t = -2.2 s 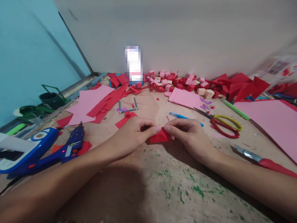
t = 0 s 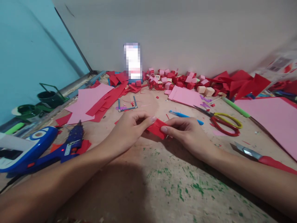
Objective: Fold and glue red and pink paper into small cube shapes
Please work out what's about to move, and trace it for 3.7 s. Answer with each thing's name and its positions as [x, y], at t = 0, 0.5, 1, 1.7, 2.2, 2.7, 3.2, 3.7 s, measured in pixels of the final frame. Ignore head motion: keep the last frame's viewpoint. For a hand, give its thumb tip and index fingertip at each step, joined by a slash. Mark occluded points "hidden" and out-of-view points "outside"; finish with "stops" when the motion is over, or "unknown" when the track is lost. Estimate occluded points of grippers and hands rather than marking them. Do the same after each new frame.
small folded red paper: [157, 129] [162, 131] [162, 134] [160, 136] [160, 138] [159, 137] [158, 136] [153, 130]
left hand: [156, 118]/[154, 130] [160, 128]/[163, 131] [162, 130]/[163, 137] [161, 127]/[161, 135] [160, 126]/[159, 135] [161, 125]/[160, 133] [162, 123]/[162, 130] [156, 118]/[155, 128]
right hand: [160, 129]/[161, 136] [160, 127]/[159, 131] [160, 130]/[159, 134] [159, 133]/[158, 135] [161, 127]/[161, 134] [160, 129]/[160, 135] [159, 132]/[159, 141] [157, 133]/[159, 143]

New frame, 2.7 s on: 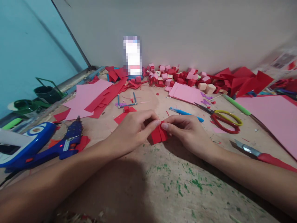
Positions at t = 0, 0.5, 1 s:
small folded red paper: [159, 133] [157, 133] [153, 127]
left hand: [161, 122]/[159, 129] [161, 120]/[162, 126] [156, 114]/[155, 124]
right hand: [160, 126]/[160, 132] [159, 128]/[159, 137] [157, 130]/[159, 140]

